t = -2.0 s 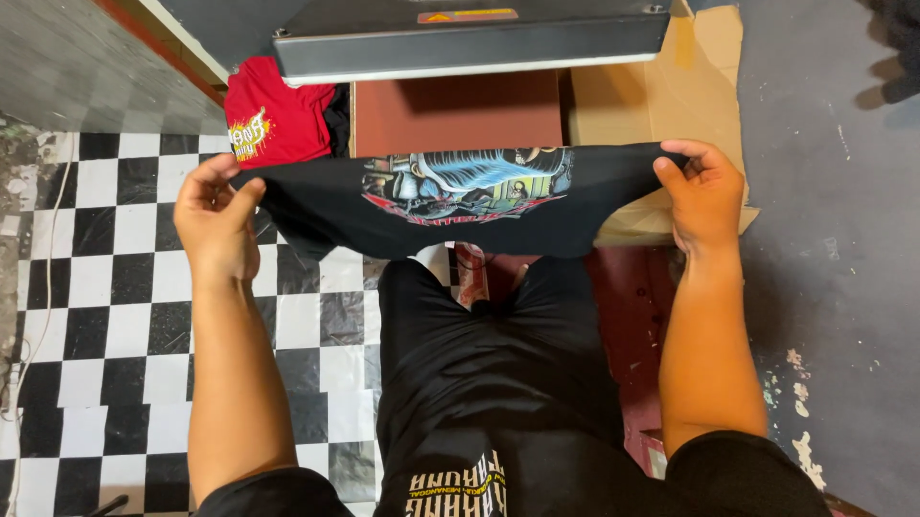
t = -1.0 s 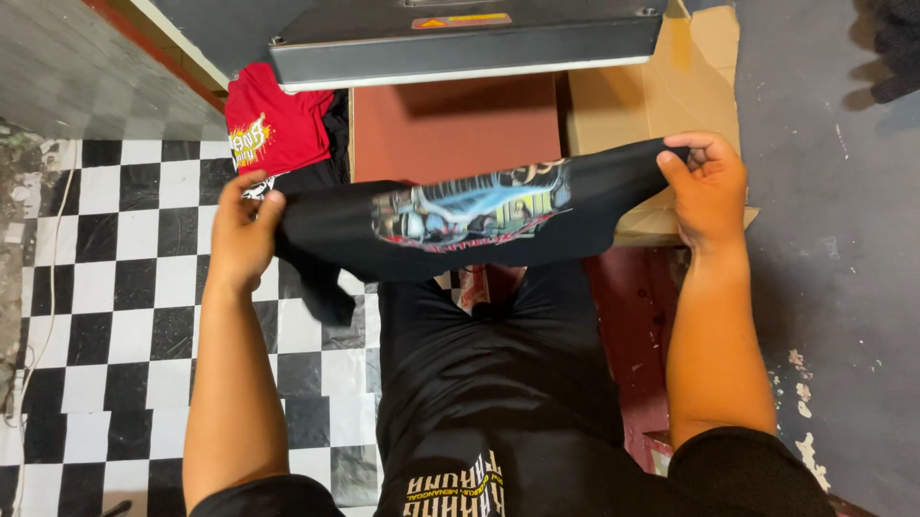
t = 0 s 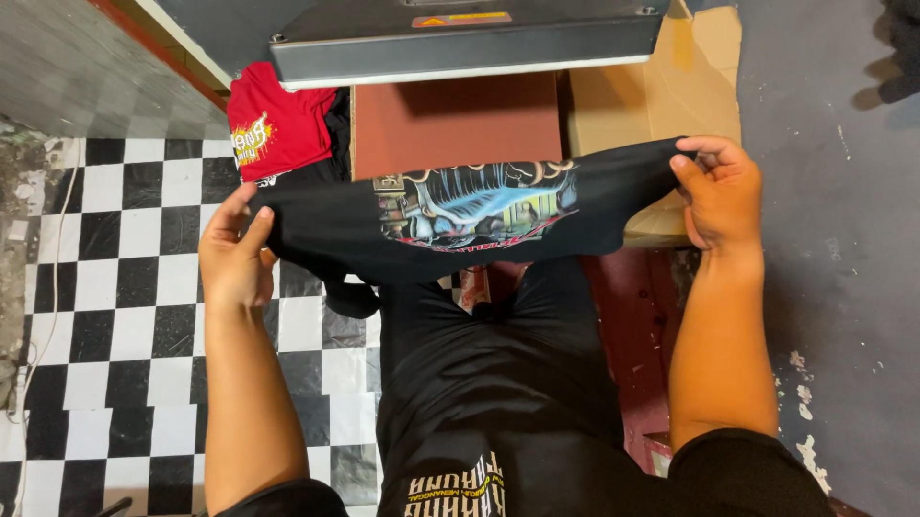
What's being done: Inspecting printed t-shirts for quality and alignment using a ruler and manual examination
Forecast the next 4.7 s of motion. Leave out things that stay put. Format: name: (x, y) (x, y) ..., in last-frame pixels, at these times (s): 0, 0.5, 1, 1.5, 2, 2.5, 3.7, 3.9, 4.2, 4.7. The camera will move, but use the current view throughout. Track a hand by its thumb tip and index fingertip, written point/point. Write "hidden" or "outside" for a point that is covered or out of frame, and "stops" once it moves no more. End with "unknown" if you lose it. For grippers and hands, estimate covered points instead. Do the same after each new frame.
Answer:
black t-shirt with colorful graphic: (471, 218) (467, 207) (470, 208) (467, 206) (484, 222) (505, 249) (539, 243) (536, 242) (511, 228) (499, 217)
left hand: (265, 214)/(253, 189) (258, 208)/(249, 188) (272, 209)/(272, 192) (264, 190)/(253, 192) (390, 185)/(379, 175) (487, 179)/(478, 168) (475, 243)/(475, 217) (469, 244)/(463, 215) (413, 218)/(408, 201) (416, 192)/(411, 186)
right hand: (677, 163)/(687, 147) (677, 161)/(684, 145) (674, 171)/(678, 151) (675, 173)/(679, 163) (572, 173)/(583, 161) (488, 187)/(499, 164) (579, 192)/(583, 165) (578, 193)/(581, 170) (605, 175)/(610, 150) (599, 177)/(597, 163)

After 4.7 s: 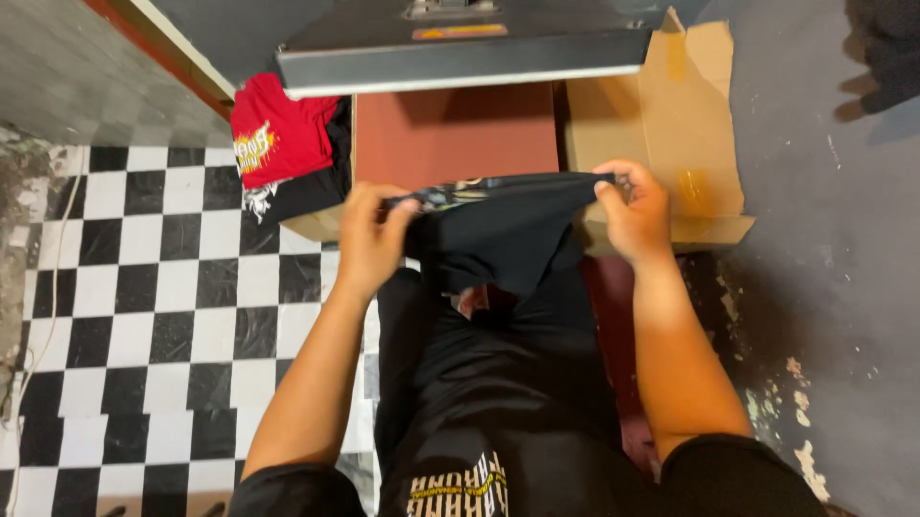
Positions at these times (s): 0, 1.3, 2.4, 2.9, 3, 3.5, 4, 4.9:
black t-shirt with colorful graphic: (496, 227) (504, 256) (500, 244) (493, 240) (507, 250) (494, 240) (419, 244) (316, 283)
left hand: (414, 202)/(408, 196) (455, 241)/(450, 231) (420, 230)/(418, 231) (411, 193)/(392, 177) (480, 224)/(468, 185) (443, 199)/(437, 194) (312, 220)/(306, 215) (169, 306)/(159, 294)
right hand: (593, 187)/(591, 173) (529, 213)/(531, 204) (557, 201)/(561, 186) (544, 204)/(548, 185) (516, 221)/(522, 200) (539, 243)/(542, 227) (492, 219)/(489, 207) (361, 253)/(351, 241)

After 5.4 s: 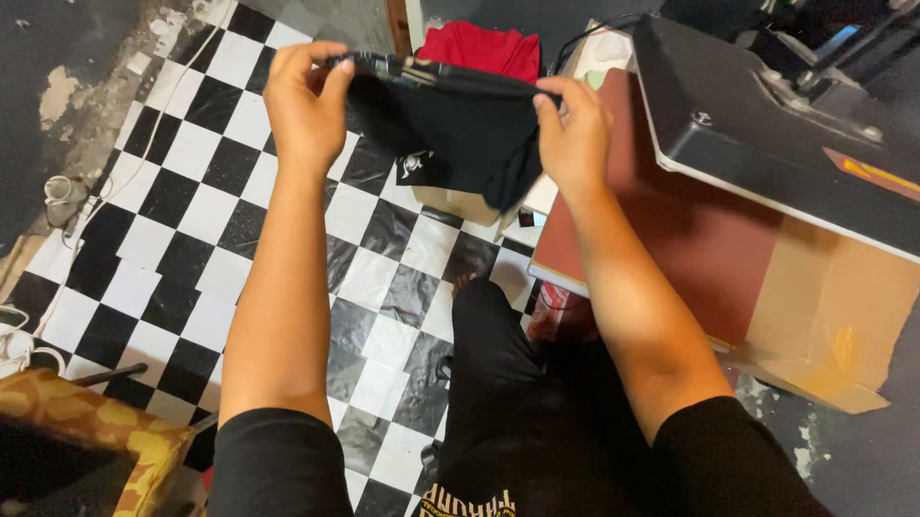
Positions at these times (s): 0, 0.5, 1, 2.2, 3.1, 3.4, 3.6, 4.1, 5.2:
black t-shirt with colorful graphic: (448, 126) (474, 104) stops
reddish-brown heat press pad: (668, 237) (668, 237) (668, 237) (656, 236) (663, 226) (664, 224) (663, 223) (659, 225) (660, 206)
left hand: (346, 65)/(347, 55) (422, 216)/(419, 183) (505, 262)/(507, 255) (547, 262)/(529, 254) (566, 285)/(550, 248) (567, 288)/(557, 251) (563, 285)/(552, 249) (571, 286)/(550, 246) (575, 309)/(579, 271)
right hand: (543, 104)/(541, 88) (512, 217)/(506, 203) (620, 278)/(613, 268) (746, 361)/(756, 359) (747, 359)/(764, 357) (748, 367)/(770, 357) (750, 366)/(769, 358) (735, 366)/(782, 351) (694, 349)/(713, 316)

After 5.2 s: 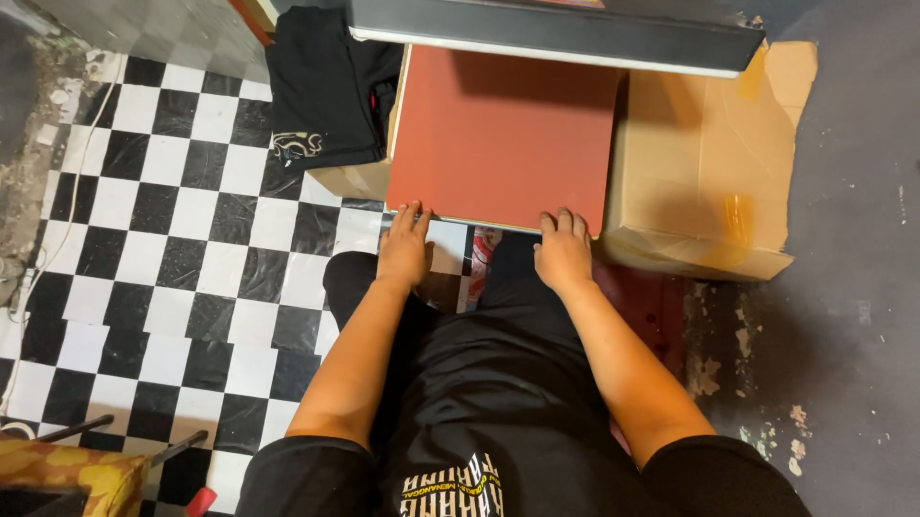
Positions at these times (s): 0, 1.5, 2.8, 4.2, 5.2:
black t-shirt with colorful graphic: (325, 89) (325, 89) (301, 91) (218, 85) (546, 126)
left hand: (433, 245)/(427, 211) (232, 234)/(226, 222) (256, 123)/(261, 138) (69, 63)/(66, 69) (400, 44)/(392, 48)
right hand: (536, 247)/(545, 215) (324, 209)/(318, 189) (287, 93)/(337, 105) (230, 49)/(287, 28) (631, 111)/(678, 87)

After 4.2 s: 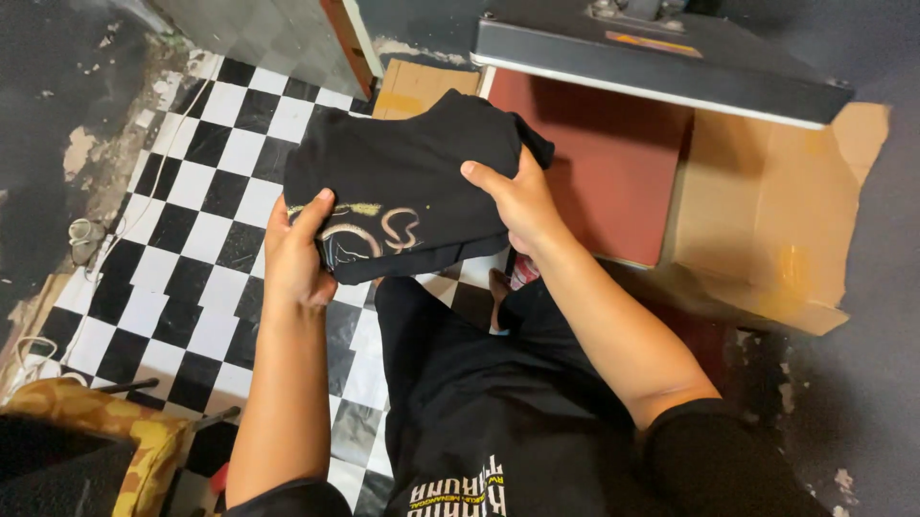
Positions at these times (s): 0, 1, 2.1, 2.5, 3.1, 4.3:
black t-shirt with colorful graphic: (410, 184) (740, 217) (731, 144) (750, 152) (754, 158) (748, 288)
left hand: (325, 193)/(313, 195) (694, 196)/(671, 190) (645, 199)/(634, 183) (604, 214)/(600, 204) (576, 252)/(573, 247) (756, 256)/(756, 238)
right hand: (458, 168)/(486, 136) (873, 231)/(907, 206) (679, 232)/(694, 226) (668, 217)/(670, 212) (670, 215)/(674, 207) (831, 181)/(850, 172)

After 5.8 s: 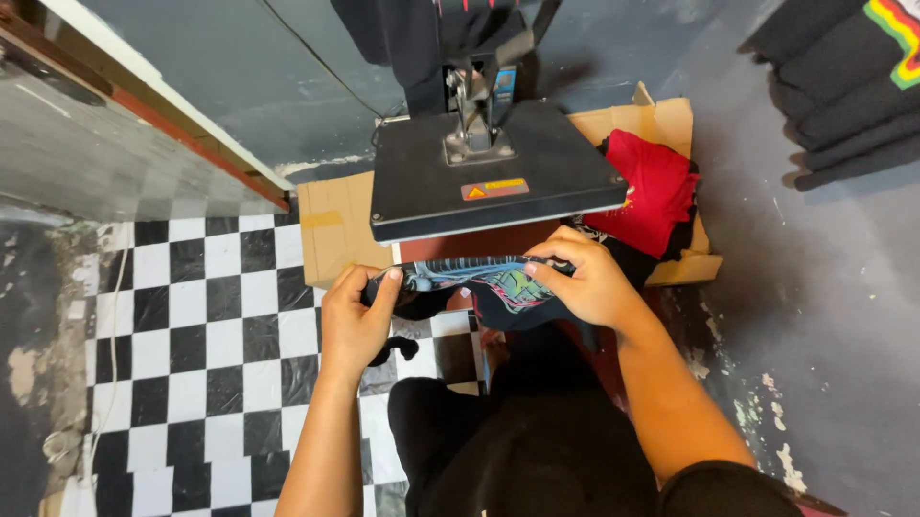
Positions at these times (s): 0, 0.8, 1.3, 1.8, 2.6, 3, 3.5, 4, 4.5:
black t-shirt with colorful graphic: (471, 284) (512, 347) (539, 370) (513, 359) (517, 397) (525, 389) (541, 377) (521, 351) (506, 344)
left hand: (398, 277)/(393, 289) (422, 336)/(396, 342) (412, 387)/(407, 388) (411, 413)/(390, 375) (489, 358)/(476, 337) (531, 406)/(492, 354) (544, 381)/(522, 334) (516, 358)/(496, 312) (496, 334)/(482, 288)
right hand: (529, 270)/(525, 262) (592, 310)/(595, 304) (642, 321)/(648, 315) (610, 299)/(611, 290) (532, 413)/(532, 372) (547, 379)/(537, 367) (563, 382)/(555, 369) (539, 358)/(530, 348) (522, 331)/(513, 327)

